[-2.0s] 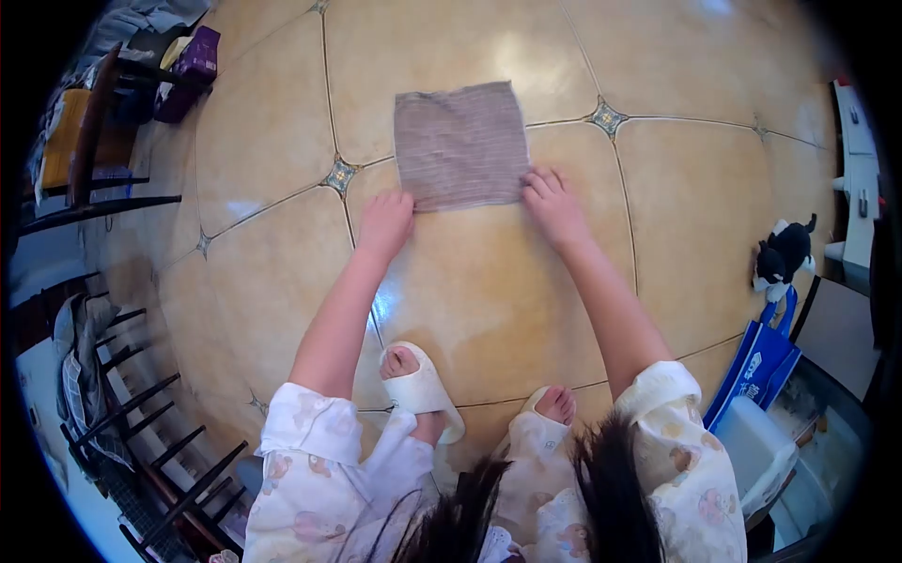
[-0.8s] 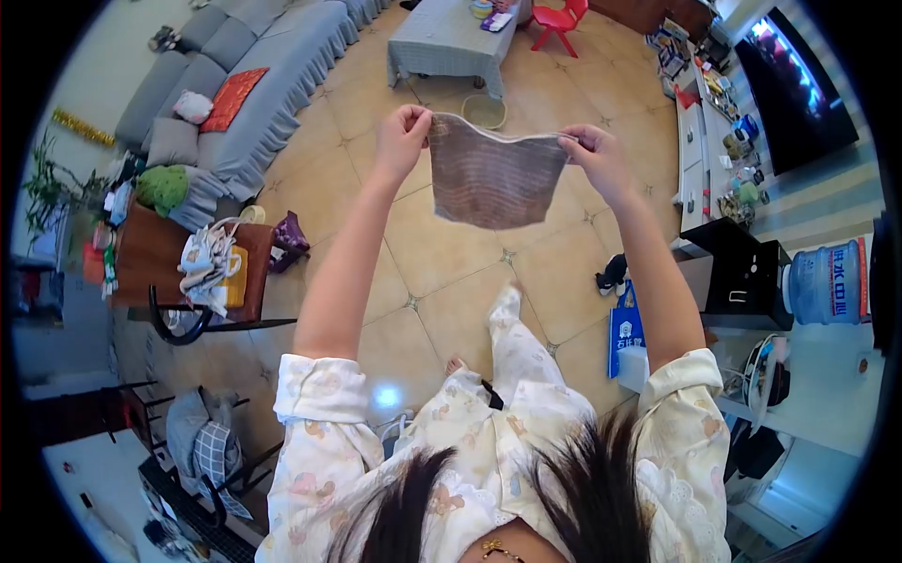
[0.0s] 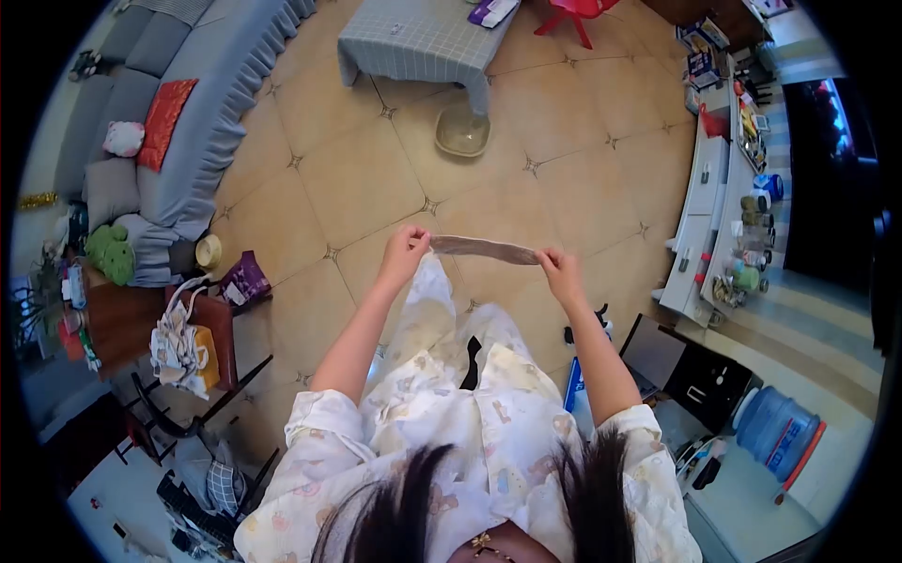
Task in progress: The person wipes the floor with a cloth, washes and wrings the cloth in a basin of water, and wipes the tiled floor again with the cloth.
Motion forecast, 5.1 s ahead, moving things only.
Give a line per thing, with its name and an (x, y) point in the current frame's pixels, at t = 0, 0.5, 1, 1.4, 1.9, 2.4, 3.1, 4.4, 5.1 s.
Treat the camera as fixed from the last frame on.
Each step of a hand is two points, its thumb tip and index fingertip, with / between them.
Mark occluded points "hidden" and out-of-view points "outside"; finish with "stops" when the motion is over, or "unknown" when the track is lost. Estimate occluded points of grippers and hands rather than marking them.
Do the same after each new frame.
brown striped cloth: (483, 249) (477, 157) (463, 137) (463, 137) (445, 151) (428, 181) (417, 212) (399, 253) (401, 260)
beige plastic basin: (462, 131) (462, 131) (462, 131) (459, 133) (443, 148) (425, 178) (415, 214) (403, 265) (403, 265)
left hand: (429, 231)/(426, 232) (443, 140)/(442, 145) (436, 144)/(433, 143) (443, 146)/(441, 145) (430, 173)/(428, 169) (429, 206)/(426, 205) (436, 236)/(432, 238) (427, 288)/(416, 298) (417, 261)/(402, 274)
right hand: (538, 250)/(538, 254) (511, 143)/(509, 148) (495, 146)/(493, 150) (482, 144)/(485, 140) (473, 155)/(471, 150) (456, 167)/(450, 164) (438, 184)/(432, 180) (418, 244)/(413, 252) (425, 263)/(421, 262)

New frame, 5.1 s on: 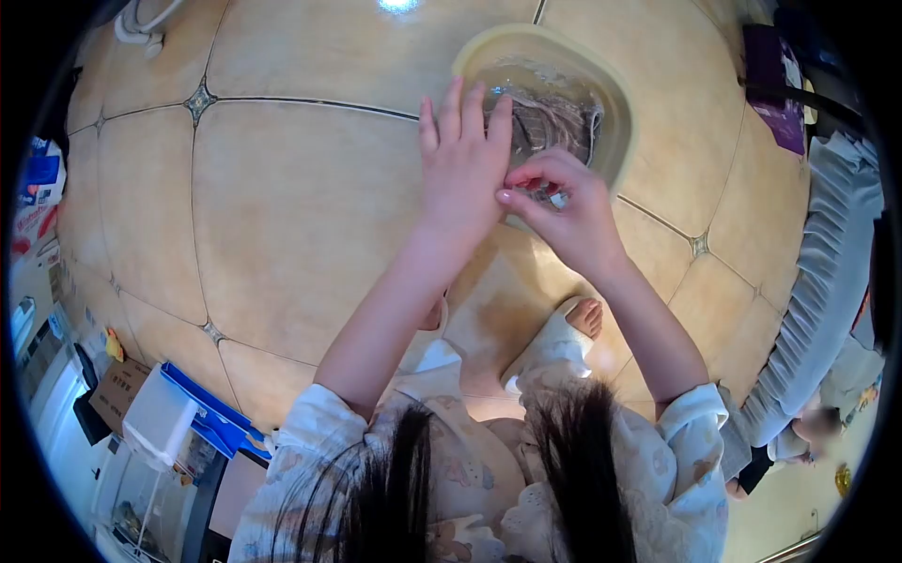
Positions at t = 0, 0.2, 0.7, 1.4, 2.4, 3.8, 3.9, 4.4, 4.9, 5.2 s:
brown striped cloth: (547, 129) (547, 129) (542, 136) (572, 138) (544, 155) (541, 157) (537, 148) (522, 171) (529, 162) (537, 148)
left hand: (504, 160)/(502, 101) (505, 165)/(502, 105) (472, 155)/(484, 116) (530, 152)/(537, 113) (511, 159)/(506, 159) (516, 131)/(509, 127) (514, 111)/(513, 118) (525, 118)/(545, 131) (508, 149)/(514, 138) (520, 123)/(510, 122)
right hand: (507, 196)/(513, 182) (510, 195)/(514, 188) (573, 123)/(574, 110) (628, 115)/(611, 103) (564, 142)/(557, 118) (546, 117)/(540, 116) (560, 107)/(559, 99) (518, 106)/(514, 91) (549, 150)/(545, 123) (567, 119)/(565, 109)

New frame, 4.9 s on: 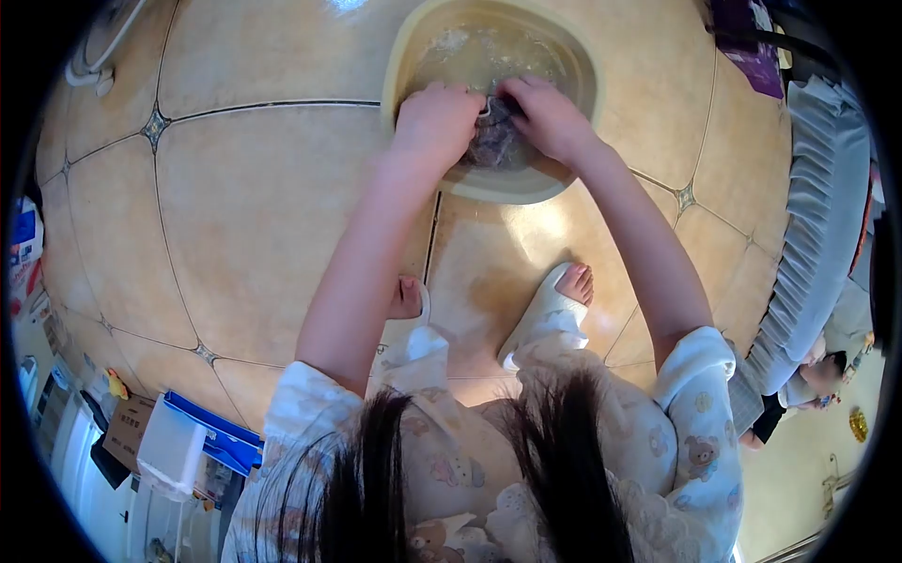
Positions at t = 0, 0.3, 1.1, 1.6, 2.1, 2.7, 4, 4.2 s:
brown striped cloth: (492, 131) (499, 114) (486, 132) (497, 140) (479, 114) (488, 89) (492, 161) (513, 110)
left hand: (468, 120)/(473, 108) (477, 91)/(466, 92) (470, 76)/(497, 91) (470, 126)/(463, 113) (455, 72)/(478, 76) (463, 63)/(465, 70) (483, 88)/(510, 100) (494, 83)/(505, 105)
right hand: (513, 116)/(505, 89) (527, 81)/(524, 71) (494, 75)/(509, 78) (511, 123)/(507, 110) (491, 107)/(488, 108) (515, 64)/(526, 61) (464, 98)/(485, 104) (508, 54)/(505, 74)

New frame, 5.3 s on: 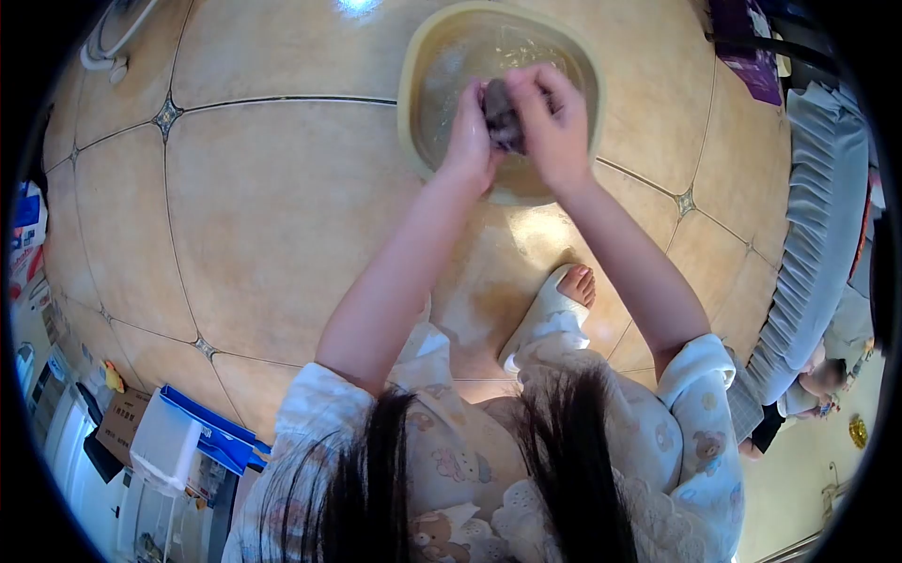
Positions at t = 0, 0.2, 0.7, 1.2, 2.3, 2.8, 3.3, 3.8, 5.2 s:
brown striped cloth: (500, 115) (493, 135) (494, 164) (493, 73) (491, 130) (500, 124) (485, 97) (497, 107) (487, 100)
left hand: (470, 83)/(502, 88) (472, 89)/(509, 91) (475, 94)/(505, 99) (485, 93)/(460, 61) (457, 91)/(494, 89) (481, 86)/(500, 98) (464, 90)/(450, 69) (448, 70)/(485, 77) (457, 89)/(443, 85)
right hand: (504, 88)/(504, 92) (462, 130)/(488, 130) (469, 105)/(486, 118) (513, 104)/(519, 74) (444, 121)/(476, 121) (489, 87)/(497, 100) (515, 121)/(500, 92) (508, 60)/(487, 75) (510, 113)/(503, 79)

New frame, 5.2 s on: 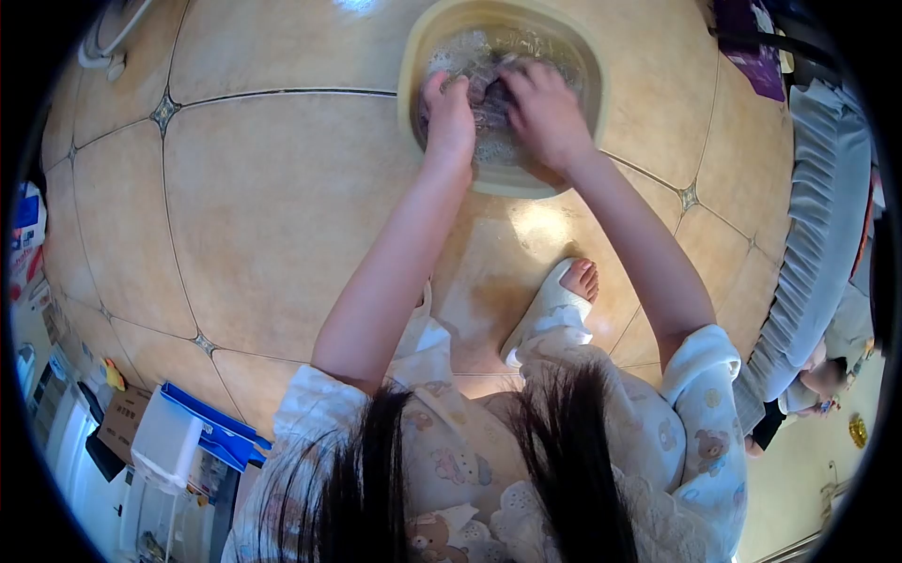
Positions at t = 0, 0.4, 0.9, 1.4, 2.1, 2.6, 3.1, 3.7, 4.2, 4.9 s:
brown striped cloth: (489, 91) (491, 104) (498, 125) (498, 128) (484, 124) (511, 91) (511, 114) (511, 98) (504, 96) (529, 97)
left hand: (459, 80)/(444, 77) (447, 74)/(465, 71) (458, 86)/(489, 87) (476, 80)/(505, 97) (431, 69)/(446, 65) (453, 70)/(485, 68) (458, 64)/(494, 84) (452, 69)/(472, 78) (438, 82)/(437, 66) (475, 66)/(510, 50)
right hand: (512, 105)/(506, 70) (492, 92)/(493, 75) (450, 115)/(479, 116) (484, 71)/(484, 108) (490, 116)/(486, 90) (482, 80)/(488, 77) (462, 93)/(483, 104) (541, 50)/(549, 59) (512, 101)/(509, 71) (490, 67)/(484, 81)

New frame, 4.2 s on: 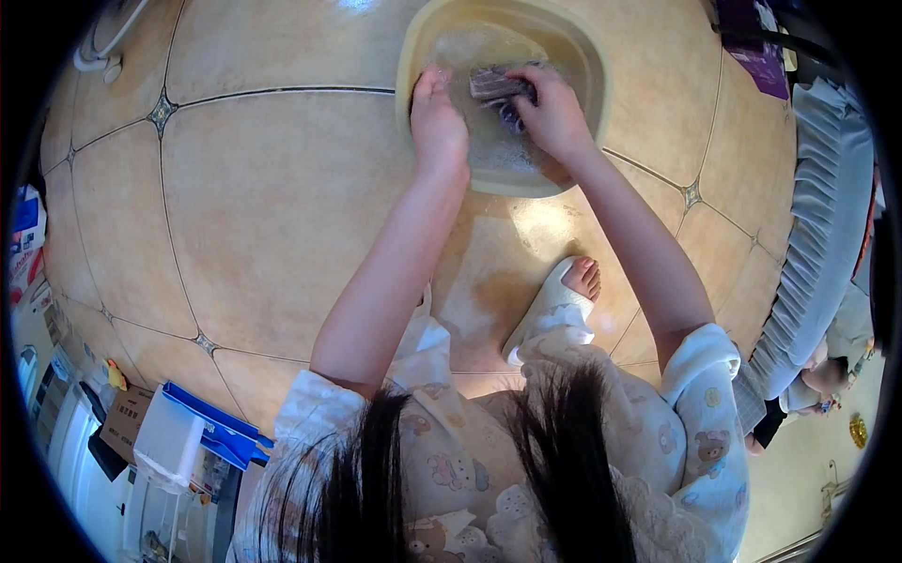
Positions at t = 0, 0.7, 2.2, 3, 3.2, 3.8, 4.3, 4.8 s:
brown striped cloth: (505, 93) (530, 94) (515, 91) (536, 66) (537, 68) (550, 124) (553, 122) hidden
left hand: (437, 79)/(435, 63) (474, 62)/(510, 46) (429, 72)/(427, 63) (537, 84)/(534, 42) (541, 87)/(541, 41) (580, 112)/(556, 107) (589, 103)/(566, 109) (567, 91)/(556, 99)
right hand: (512, 98)/(510, 67) (490, 64)/(483, 78) (513, 68)/(505, 58) (531, 58)/(504, 67) (529, 57)/(502, 65) (593, 38)/(482, 32) (580, 58)/(470, 63) (560, 61)/(478, 65)

